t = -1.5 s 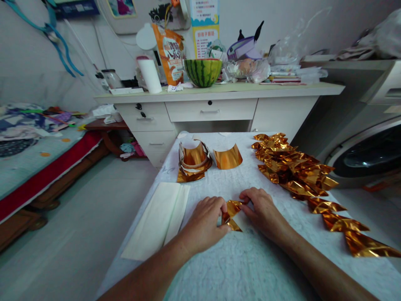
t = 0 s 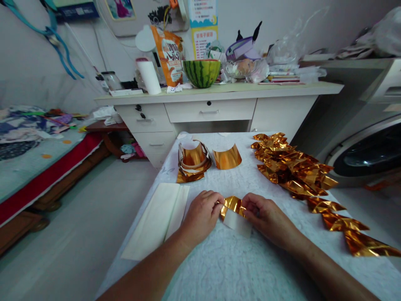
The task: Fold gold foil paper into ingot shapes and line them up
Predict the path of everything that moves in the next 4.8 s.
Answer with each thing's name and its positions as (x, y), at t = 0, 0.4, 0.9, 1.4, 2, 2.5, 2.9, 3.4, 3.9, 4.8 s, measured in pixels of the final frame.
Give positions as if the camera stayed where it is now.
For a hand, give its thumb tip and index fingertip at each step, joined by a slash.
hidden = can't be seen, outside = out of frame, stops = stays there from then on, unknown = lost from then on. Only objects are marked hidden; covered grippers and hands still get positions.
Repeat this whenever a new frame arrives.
left hand: (218, 206)/(224, 208) (221, 209)/(228, 206) (225, 212)/(235, 214) (227, 219)/(234, 221) (236, 238)/(234, 225) (239, 230)/(237, 229) (236, 226)/(236, 228) (234, 225)/(236, 229) (232, 226)/(235, 225) (231, 228)/(235, 222)
right hand: (243, 210)/(244, 214) (248, 213)/(243, 217) (250, 218)/(243, 224) (261, 234)/(244, 226) (253, 229)/(248, 232) (248, 221)/(246, 226) (251, 221)/(246, 220) (249, 221)/(244, 221) (248, 220)/(244, 222) (240, 222)/(240, 222)

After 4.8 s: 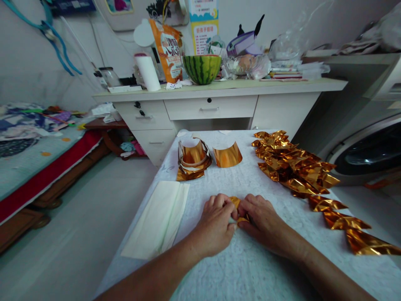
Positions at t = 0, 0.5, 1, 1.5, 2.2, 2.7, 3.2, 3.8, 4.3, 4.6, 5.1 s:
left hand: (231, 226)/(236, 220) (229, 226)/(236, 220) (222, 228)/(235, 220) (215, 219)/(234, 207) (221, 211)/(226, 210) (229, 214)/(229, 218) (230, 216)/(233, 215) (230, 218)/(235, 220) (231, 218)/(240, 219) (231, 217)/(241, 218) (226, 213)/(223, 217)
right hand: (241, 220)/(240, 220) (250, 218)/(241, 221) (252, 226)/(242, 222) (248, 220)/(241, 222) (249, 213)/(245, 219) (250, 212)/(247, 220) (249, 214)/(245, 217) (245, 214)/(244, 222) (244, 216)/(242, 223) (243, 216)/(242, 222) (244, 209)/(246, 216)

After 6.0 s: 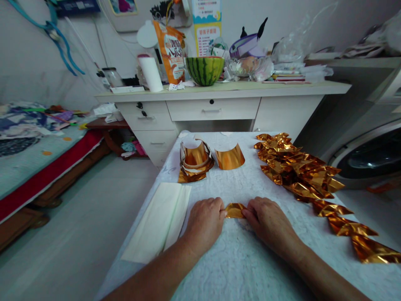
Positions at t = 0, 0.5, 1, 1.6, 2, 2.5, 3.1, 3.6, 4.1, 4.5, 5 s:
left hand: (223, 212)/(222, 215) (223, 212)/(231, 215) (229, 215)/(231, 215) (219, 212)/(232, 211) (219, 212)/(234, 209) (219, 212)/(234, 209) (224, 221)/(233, 210) (229, 210)/(233, 209) (224, 207)/(235, 203) (224, 205)/(229, 210) (226, 210)/(232, 209)
right hand: (245, 210)/(250, 218) (243, 209)/(244, 216) (238, 211)/(240, 214) (238, 212)/(240, 212) (249, 211)/(247, 207) (255, 211)/(247, 204) (247, 215)/(244, 216) (248, 213)/(244, 214) (253, 208)/(248, 210) (251, 209)/(246, 212) (253, 210)/(256, 220)

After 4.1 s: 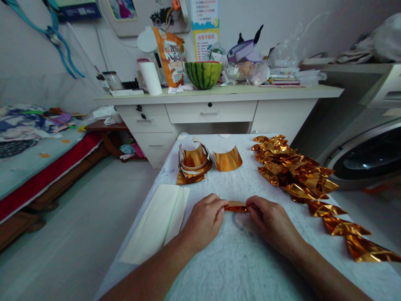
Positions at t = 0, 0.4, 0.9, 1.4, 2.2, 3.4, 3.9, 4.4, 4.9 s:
gold foil paper ingot: (236, 207) (235, 209) (237, 213) (242, 214) (242, 214) (242, 221) (242, 211) (239, 211) (236, 211)
left hand: (221, 208)/(232, 205) (222, 206)/(227, 211) (223, 211)/(229, 210) (230, 213)/(230, 210) (231, 215)/(231, 212) (233, 222)/(229, 214) (222, 215)/(233, 219) (228, 212)/(230, 206) (225, 209)/(231, 212)
right hand: (250, 209)/(245, 211) (248, 210)/(243, 213) (250, 211)/(253, 221) (256, 212)/(258, 214) (258, 215)/(257, 217) (254, 219)/(256, 221) (252, 204)/(251, 203) (247, 207)/(249, 211) (246, 209)/(245, 213)

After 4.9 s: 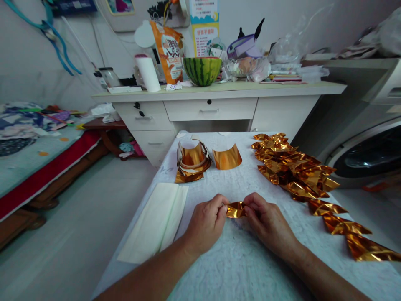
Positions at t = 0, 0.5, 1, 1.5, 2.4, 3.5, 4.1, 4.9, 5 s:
left hand: (224, 208)/(230, 211) (226, 207)/(231, 213) (225, 206)/(229, 212) (233, 209)/(227, 200) (233, 217)/(230, 205) (220, 202)/(227, 198) (222, 203)/(231, 199) stops

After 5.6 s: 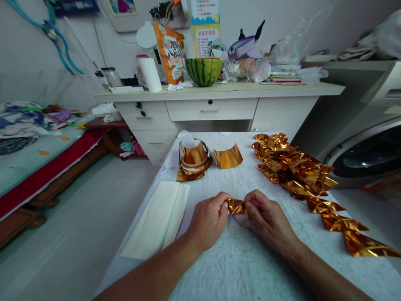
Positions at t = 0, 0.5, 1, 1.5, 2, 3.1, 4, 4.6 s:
gold foil paper ingot: (236, 207) (237, 208) (235, 200) (232, 201) (243, 187) (318, 170) (322, 172) (322, 172)
left hand: (225, 204)/(234, 203) (225, 204)/(233, 202) (224, 203)/(229, 196) (221, 202)/(223, 199) (225, 194)/(221, 187) (227, 204)/(226, 192) (225, 205)/(228, 199) (226, 207)/(230, 202)
right hand: (247, 204)/(247, 210) (246, 205)/(245, 211) (246, 207)/(246, 204) (250, 209)/(243, 203) (258, 198)/(254, 199) (321, 176)/(324, 174) (248, 194)/(245, 196) (241, 159)/(242, 167)

